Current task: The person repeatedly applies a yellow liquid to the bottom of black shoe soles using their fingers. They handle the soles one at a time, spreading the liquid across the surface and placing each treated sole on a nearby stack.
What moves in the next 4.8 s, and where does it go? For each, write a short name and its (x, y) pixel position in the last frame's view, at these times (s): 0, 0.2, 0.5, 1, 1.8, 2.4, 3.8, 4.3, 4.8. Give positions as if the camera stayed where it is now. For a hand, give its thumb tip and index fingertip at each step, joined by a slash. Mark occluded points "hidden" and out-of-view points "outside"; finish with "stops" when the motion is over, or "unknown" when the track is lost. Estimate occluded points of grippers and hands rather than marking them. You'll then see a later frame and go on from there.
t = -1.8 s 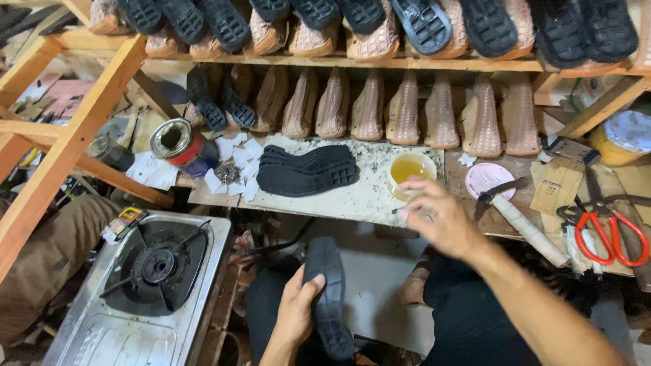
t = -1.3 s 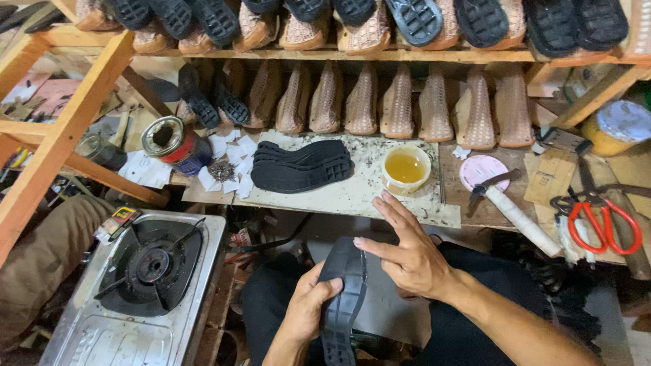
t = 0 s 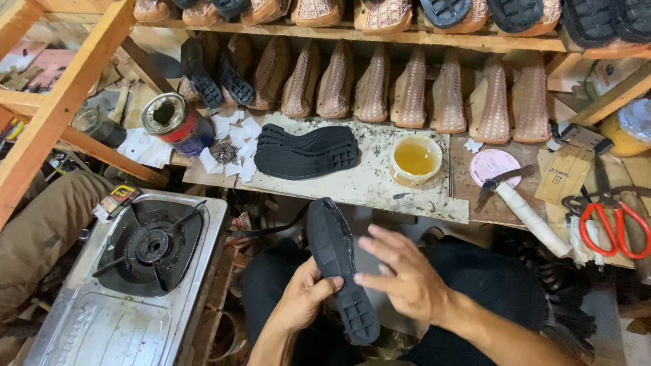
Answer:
black rubber shoe sole: (342, 270) (349, 276) (347, 272) (332, 269) (340, 262) (333, 247) (336, 275) (354, 279) (363, 282)
left hand: (340, 281)/(347, 258) (348, 285)/(356, 262) (345, 286)/(353, 263) (330, 280)/(337, 264) (335, 277)/(344, 244) (325, 270)/(331, 233) (333, 279)/(333, 246) (351, 275)/(358, 235) (358, 296)/(369, 255)
right hand: (379, 268)/(355, 265) (381, 263)/(356, 253) (382, 268)/(354, 264) (399, 181)/(410, 153) (379, 274)/(360, 285) (376, 273)/(353, 275) (407, 176)/(418, 167) (388, 252)/(359, 240) (395, 237)/(364, 227)

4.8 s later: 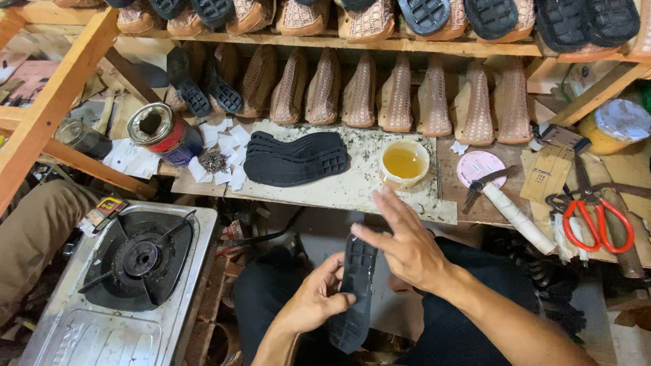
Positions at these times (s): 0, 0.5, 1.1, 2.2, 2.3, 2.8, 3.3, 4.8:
black rubber shoe sole: (356, 287) (354, 281) (330, 275) (349, 279) (343, 276) (343, 269) (337, 258) (338, 262)
left hand: (352, 301)/(362, 260) (352, 291)/(358, 249) (327, 269)/(333, 256) (341, 294)/(351, 251) (336, 287)/(342, 247) (342, 290)/(344, 246) (334, 280)/(333, 235) (337, 285)/(336, 241)
right hand: (387, 241)/(355, 231) (385, 251)/(352, 239) (398, 199)/(378, 188) (381, 264)/(349, 262) (379, 278)/(353, 284) (373, 270)/(357, 256) (379, 269)/(356, 265) (402, 187)/(408, 164)

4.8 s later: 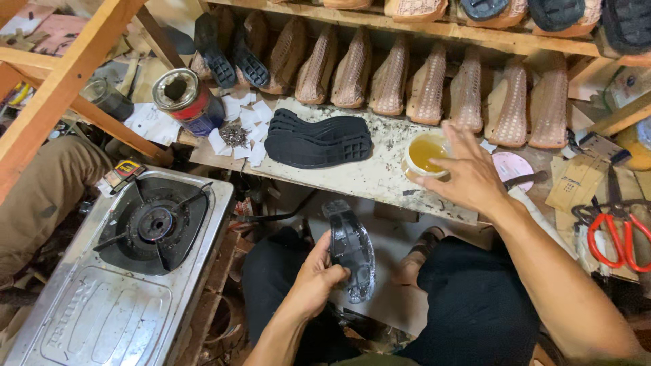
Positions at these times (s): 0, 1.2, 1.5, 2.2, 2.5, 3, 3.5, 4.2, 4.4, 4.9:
black rubber shoe sole: (349, 249) (354, 241) (348, 234) (343, 238) (374, 279) (366, 262) (282, 46) (275, 54) stops
left hand: (346, 272)/(349, 228) (346, 268)/(352, 219) (341, 262)/(344, 214) (337, 268)/(345, 222) (333, 310)/(374, 282) (301, 281)/(313, 245) (292, 251)/(283, 225) (289, 241)/(286, 221) (287, 250)/(284, 230) (289, 242)/(279, 222)
right hand: (422, 181)/(431, 159) (386, 299)/(369, 286) (385, 294)/(375, 271) (393, 283)/(381, 257) (411, 264)/(365, 229) (413, 273)/(366, 216) (296, 60)/(320, 20) (271, 75)/(278, 31) (294, 124)/(290, 97) (323, 173)/(309, 149)

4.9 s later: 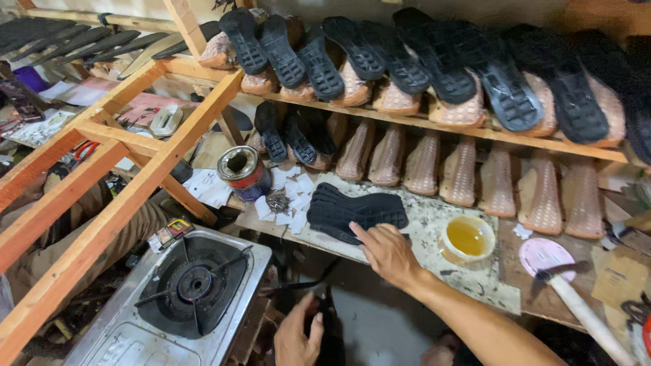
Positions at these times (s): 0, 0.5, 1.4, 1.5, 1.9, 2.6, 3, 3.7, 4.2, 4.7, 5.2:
black rubber shoe sole: (356, 222) (362, 323) (378, 346) (377, 348) (367, 343) (339, 342) (360, 341) (383, 361) (372, 345) (373, 351) (386, 349)
left hand: (318, 314)/(309, 291) (345, 307)/(345, 289) (363, 322)/(369, 310) (358, 319)/(364, 312) (327, 306)/(352, 309) (337, 334)/(342, 321) (356, 328)/(365, 317) (379, 351)/(394, 332) (368, 331)/(376, 320) (370, 345)/(372, 314) (390, 356)/(386, 316)
right hand: (359, 245)/(348, 221) (379, 347)/(377, 299) (383, 355)/(402, 301) (382, 356)/(400, 301) (370, 357)/(390, 302) (445, 255)/(459, 229) (456, 258)/(468, 258) (440, 322)/(413, 307) (446, 299)/(430, 288) (449, 250)/(459, 257) (390, 347)/(393, 298)

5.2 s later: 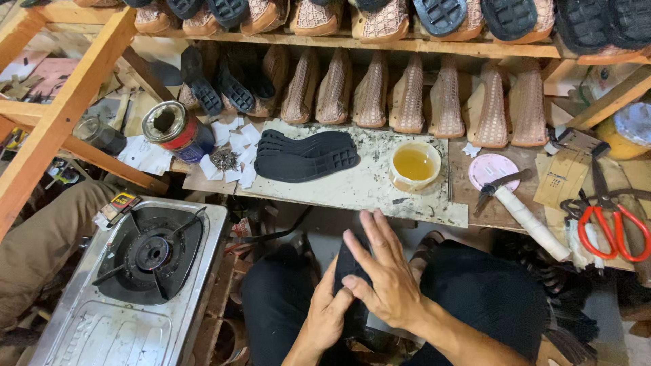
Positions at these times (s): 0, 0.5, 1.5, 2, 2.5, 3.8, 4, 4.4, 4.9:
black rubber shoe sole: (348, 280) (353, 280) (322, 275) (339, 274) (346, 260) (343, 265) (353, 269) (353, 267) (344, 258)
left hand: (352, 285)/(348, 251) (350, 291)/(351, 253) (309, 261)/(319, 254) (330, 256)/(340, 244) (335, 246)/(349, 236) (338, 288)/(346, 253) (344, 289)/(352, 251) (345, 294)/(355, 254) (336, 284)/(345, 244)
right hand: (347, 277)/(347, 233) (365, 264)/(354, 237) (385, 218)/(387, 199) (403, 180)/(412, 193) (378, 277)/(363, 262) (396, 223)/(392, 218) (382, 278)/(352, 266) (385, 276)/(354, 271) (385, 280)/(361, 283)

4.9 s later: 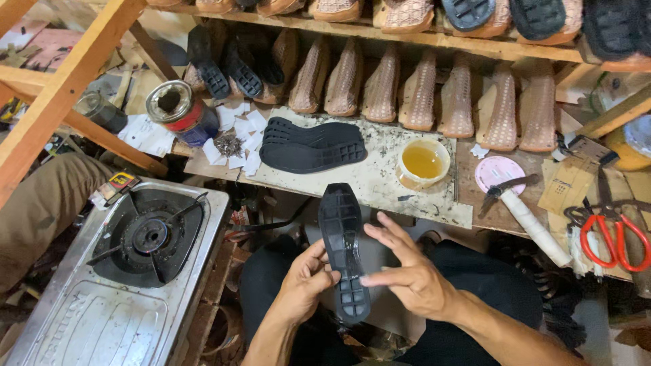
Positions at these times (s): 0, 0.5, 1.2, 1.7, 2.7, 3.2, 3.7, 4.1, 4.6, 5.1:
black rubber shoe sole: (345, 252) (348, 249) (331, 221) (330, 245) (346, 266) (359, 273) (363, 275) (360, 275) (352, 267) (342, 269)
left hand: (336, 277)/(347, 238) (340, 269)/(348, 229) (334, 242)/(326, 206) (321, 273)/(330, 241) (342, 278)/(348, 246) (353, 278)/(360, 242) (360, 285)/(368, 249) (356, 282)/(364, 247) (345, 277)/(350, 244) (331, 282)/(340, 245)
right hand: (385, 276)/(362, 278) (389, 272)/(367, 268) (387, 268)/(363, 261) (396, 245)/(401, 193) (411, 177)/(421, 172) (394, 243)/(366, 230) (397, 243)/(372, 233) (400, 236)/(373, 220) (402, 240)/(376, 239) (408, 180)/(420, 161)

